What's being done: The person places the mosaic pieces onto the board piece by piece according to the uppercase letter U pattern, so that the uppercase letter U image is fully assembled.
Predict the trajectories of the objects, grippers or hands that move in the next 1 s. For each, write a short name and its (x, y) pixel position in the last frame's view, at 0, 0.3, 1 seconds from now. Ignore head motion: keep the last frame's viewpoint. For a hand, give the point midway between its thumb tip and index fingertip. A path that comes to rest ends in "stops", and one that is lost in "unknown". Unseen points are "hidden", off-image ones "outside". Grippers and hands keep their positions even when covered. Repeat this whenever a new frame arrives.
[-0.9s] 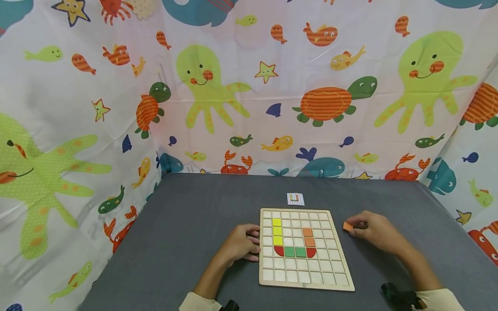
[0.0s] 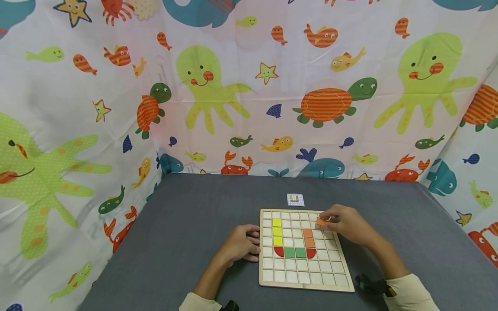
orange square mosaic tile: (321, 222) (314, 222) (307, 224)
right hand: (322, 222) (315, 221) (308, 223)

